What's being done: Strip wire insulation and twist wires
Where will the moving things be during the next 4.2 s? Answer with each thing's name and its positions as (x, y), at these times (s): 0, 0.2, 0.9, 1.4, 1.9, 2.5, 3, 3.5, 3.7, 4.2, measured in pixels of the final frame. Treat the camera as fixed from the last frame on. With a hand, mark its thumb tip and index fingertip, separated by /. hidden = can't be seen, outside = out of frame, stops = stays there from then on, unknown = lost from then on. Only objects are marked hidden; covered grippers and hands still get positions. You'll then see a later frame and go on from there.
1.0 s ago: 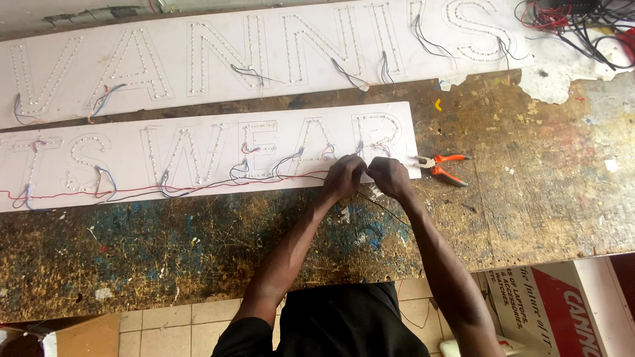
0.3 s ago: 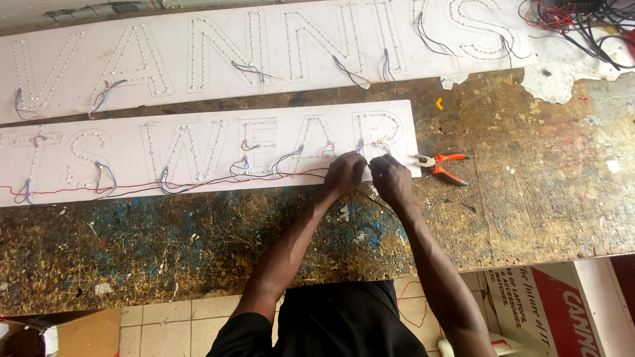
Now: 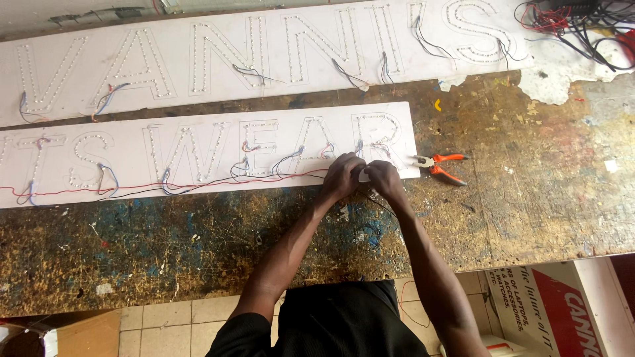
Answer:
thin black and red wires: (363, 170) (365, 170) (364, 173) (365, 174) (365, 172) (360, 172) (359, 172) (360, 173) (361, 174) (355, 181)
left hand: (363, 163)/(367, 167) (363, 160)/(368, 164) (367, 167)/(364, 169) (367, 168)/(363, 169) (362, 170)/(361, 167) (361, 171)/(357, 175) (359, 168)/(355, 173) (361, 171)/(356, 176) (362, 172)/(357, 176) (363, 194)/(375, 176)
right hand: (366, 169)/(362, 172) (370, 165)/(369, 176) (373, 168)/(369, 176) (371, 173)/(370, 175) (367, 175)/(368, 173) (362, 176)/(360, 177) (366, 172)/(365, 175) (363, 176)/(360, 176) (366, 175)/(364, 177) (367, 190)/(366, 185)

